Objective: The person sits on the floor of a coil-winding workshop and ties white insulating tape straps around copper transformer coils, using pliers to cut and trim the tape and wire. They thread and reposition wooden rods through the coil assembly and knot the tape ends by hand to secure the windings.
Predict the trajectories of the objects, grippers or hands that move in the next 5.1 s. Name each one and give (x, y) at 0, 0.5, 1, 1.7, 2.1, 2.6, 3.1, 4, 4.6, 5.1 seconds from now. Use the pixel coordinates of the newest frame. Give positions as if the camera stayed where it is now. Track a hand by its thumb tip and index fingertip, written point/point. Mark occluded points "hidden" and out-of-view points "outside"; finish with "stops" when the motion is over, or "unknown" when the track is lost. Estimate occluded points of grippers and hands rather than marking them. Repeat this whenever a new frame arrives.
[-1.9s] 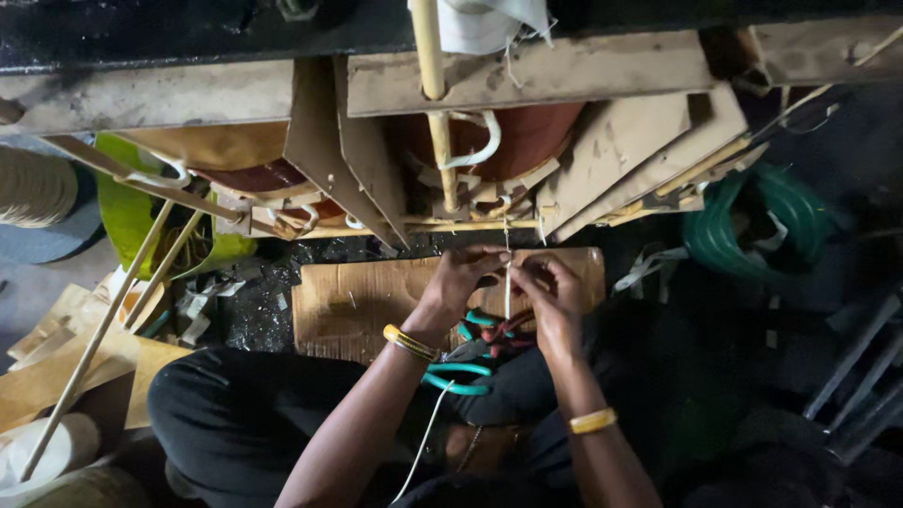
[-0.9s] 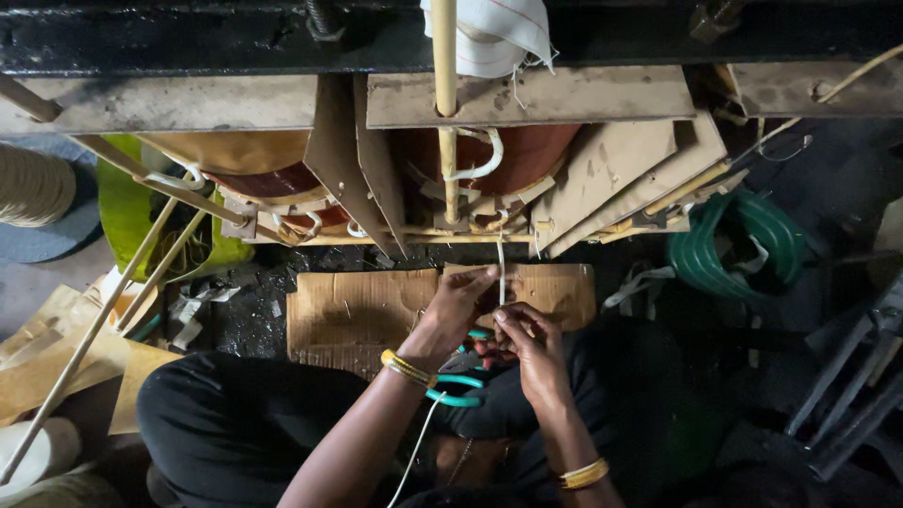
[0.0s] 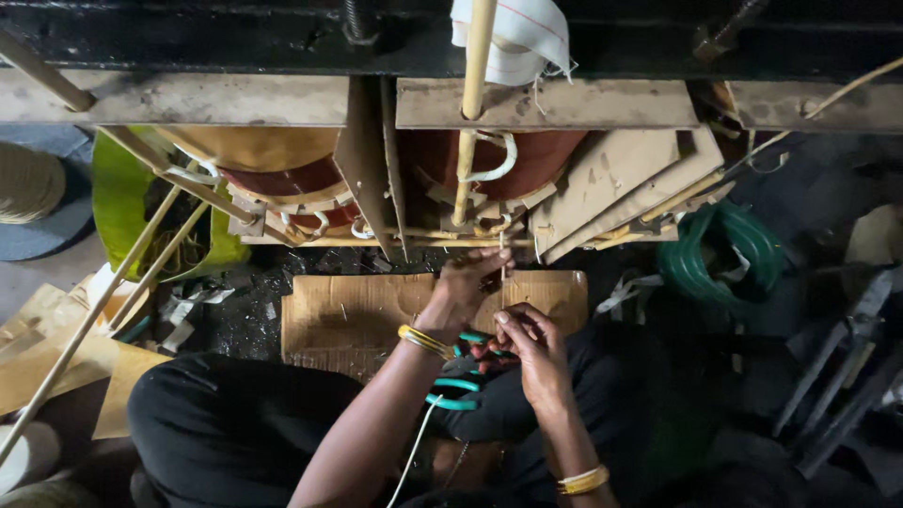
white-sleeved wire lead: (504, 260) (518, 256) (524, 242) (523, 229) (529, 234) (527, 229) (503, 224) (510, 226) (505, 226) (523, 225)
left hand: (502, 252)/(507, 250) (525, 271)/(536, 276) (514, 238)/(518, 243) (535, 238)/(521, 234) (532, 241)/(532, 238) (524, 233)/(526, 231) (507, 232)/(503, 231) (531, 253)/(511, 236) (514, 241)/(514, 233) (530, 242)/(523, 228)
right hand: (504, 318)/(501, 327) (545, 316)/(538, 312) (571, 292)/(566, 286) (575, 259)/(570, 254) (552, 263)/(549, 257) (611, 237)/(607, 232) (600, 231)/(594, 229) (596, 235)/(597, 227) stops

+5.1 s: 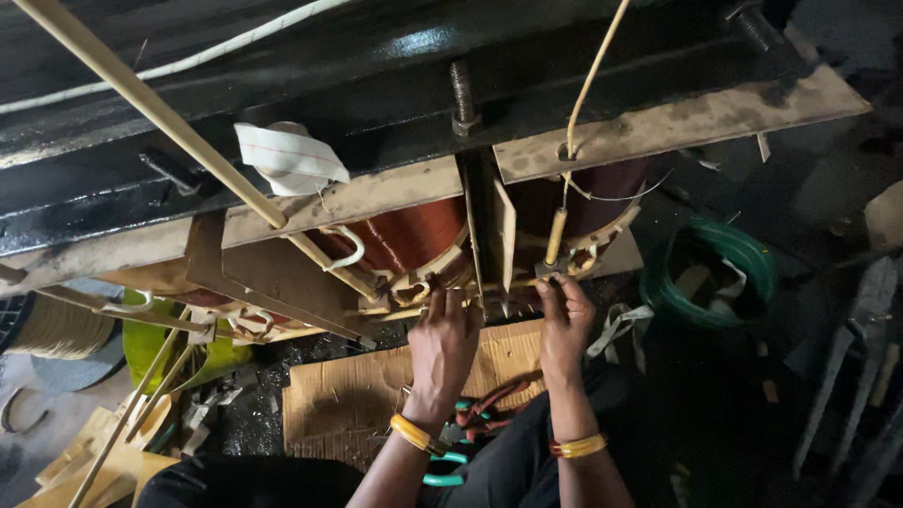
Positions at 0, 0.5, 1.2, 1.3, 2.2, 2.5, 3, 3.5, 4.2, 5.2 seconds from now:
left hand: (470, 303)/(461, 291) (456, 301)/(468, 304) (469, 303)/(453, 297) (471, 304)/(446, 288) (483, 305)/(463, 307) (457, 297)/(462, 303) (470, 306)/(457, 305) (467, 303)/(474, 305) (457, 298)/(456, 300) (470, 315)/(464, 311)

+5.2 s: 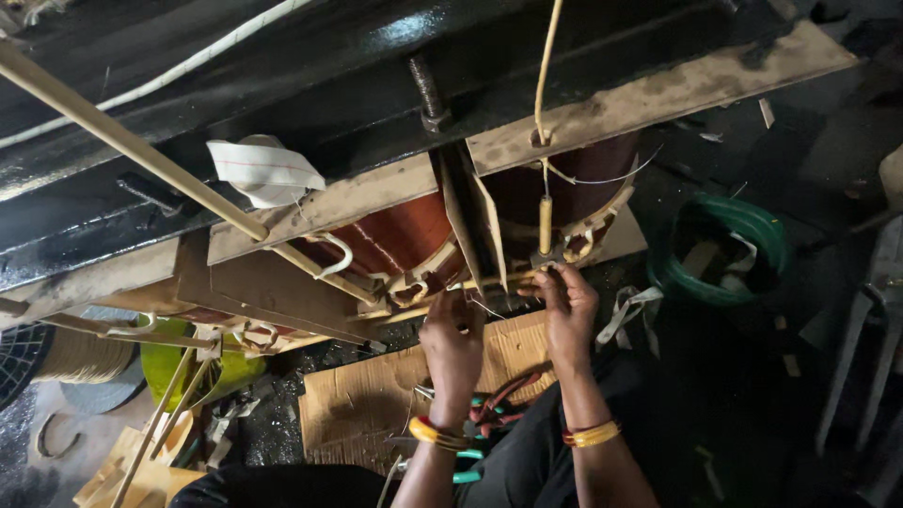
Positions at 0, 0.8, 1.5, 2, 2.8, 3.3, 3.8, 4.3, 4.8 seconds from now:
left hand: (472, 308)/(466, 304) (457, 300)/(447, 299) (469, 299)/(459, 296) (459, 293)/(470, 296) (458, 298)/(465, 300) (468, 302)/(461, 305) (469, 304)/(470, 302) (463, 291)/(466, 302) (457, 300)/(465, 301)

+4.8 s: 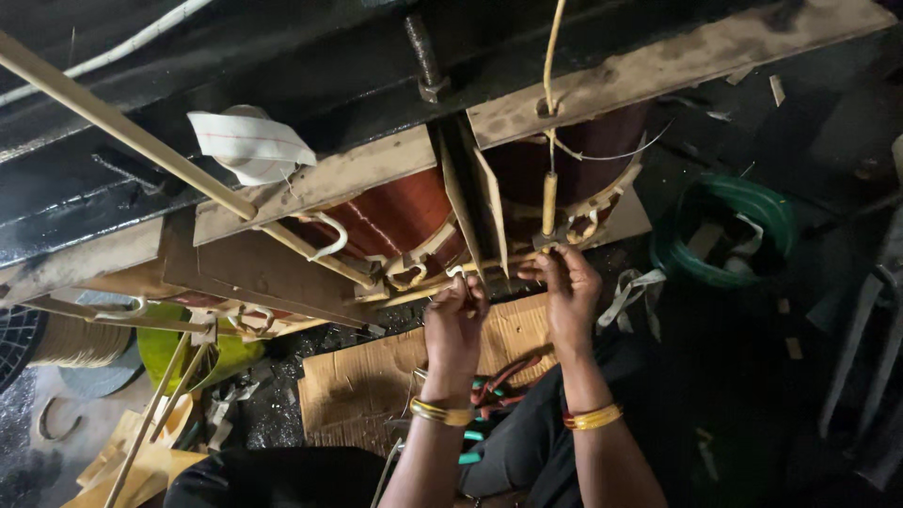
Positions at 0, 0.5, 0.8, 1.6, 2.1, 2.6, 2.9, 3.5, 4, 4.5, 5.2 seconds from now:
teal-handled wire cutters: (468, 447) (468, 447) (468, 447) (457, 420) (450, 404) (485, 313) (482, 311) (459, 308) (454, 310) (492, 307) (452, 429)
teal-handled long-nose pliers: (476, 384) (476, 384) (476, 384) (476, 384) (476, 384) (476, 384) (476, 384) (476, 384) (476, 384) (476, 384) (478, 364)
white-sleeved wire lead: (457, 272) (455, 271) (455, 270) (472, 266) (476, 265) (481, 264) (478, 265) stops
left hand: (455, 283)/(463, 284) (457, 288)/(453, 294) (460, 287)/(461, 281) (478, 280)/(488, 274) (469, 276)/(479, 270) (483, 281)/(482, 272) (478, 281)/(479, 274) (469, 282)/(472, 275) (476, 281)/(477, 275) (477, 278)/(479, 273) (479, 274)/(481, 273)
right hand: (542, 254)/(536, 251) (541, 256)/(535, 252) (547, 253)/(548, 244) (441, 446)/(433, 423) (460, 396)/(462, 405) (526, 330)/(532, 297) (526, 326)/(531, 293) (521, 327)/(516, 284) (526, 328)/(518, 285) (525, 313)/(547, 311) (464, 388)/(474, 372)

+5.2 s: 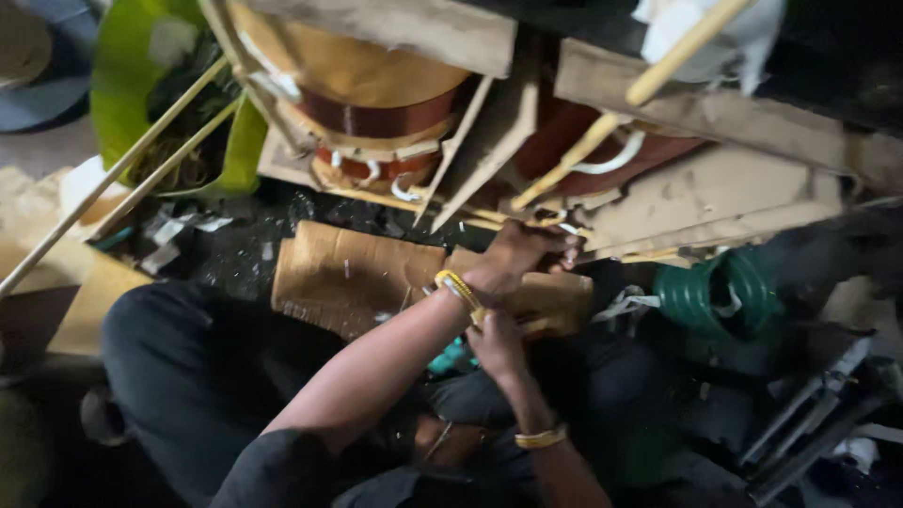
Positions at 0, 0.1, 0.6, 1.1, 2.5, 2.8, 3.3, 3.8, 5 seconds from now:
teal-handled wire cutters: (451, 356) (436, 353) (362, 340) stops
teal-handled long-nose pliers: (491, 302) (499, 303) (541, 308) (540, 294) (565, 264) (567, 256) (571, 294) (589, 275) (610, 283)
left hand: (573, 242)/(573, 241) (571, 243)/(573, 239) (537, 241)/(543, 239) (561, 247)/(568, 235) (548, 244)/(561, 242) (549, 242)/(564, 236) (561, 233)/(576, 219) (571, 233)/(578, 221) (574, 237)/(579, 221)
right hand: (465, 322)/(477, 311) (456, 321)/(465, 316) (544, 313)/(532, 303) (531, 308)/(524, 307) (554, 276)/(549, 278) (553, 273)/(548, 282) (557, 304)/(553, 298) (576, 291)/(577, 278) (611, 283)/(581, 310)

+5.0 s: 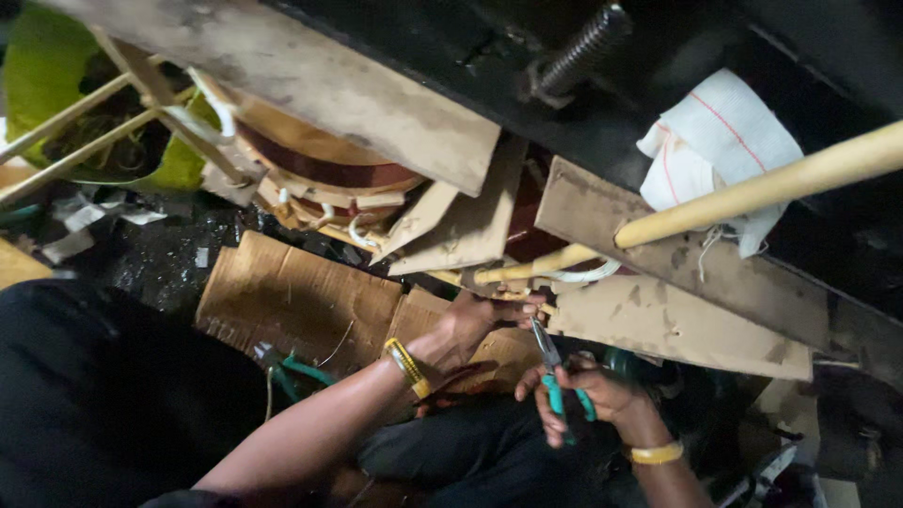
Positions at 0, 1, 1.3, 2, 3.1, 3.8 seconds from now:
teal-handled long-nose pliers: (556, 375) (560, 353) (570, 351) (540, 352) (454, 368) (454, 368)
left hand: (529, 310)/(537, 293) (530, 310)/(537, 286) (534, 310)/(539, 294) (511, 304)/(526, 306) (481, 319)/(490, 314) (479, 295)/(499, 278)
right hand: (557, 373)/(523, 392) (547, 357)/(571, 342) (558, 365)/(566, 369) (530, 358)/(525, 347) (538, 355)/(554, 335) (586, 336)/(582, 321)

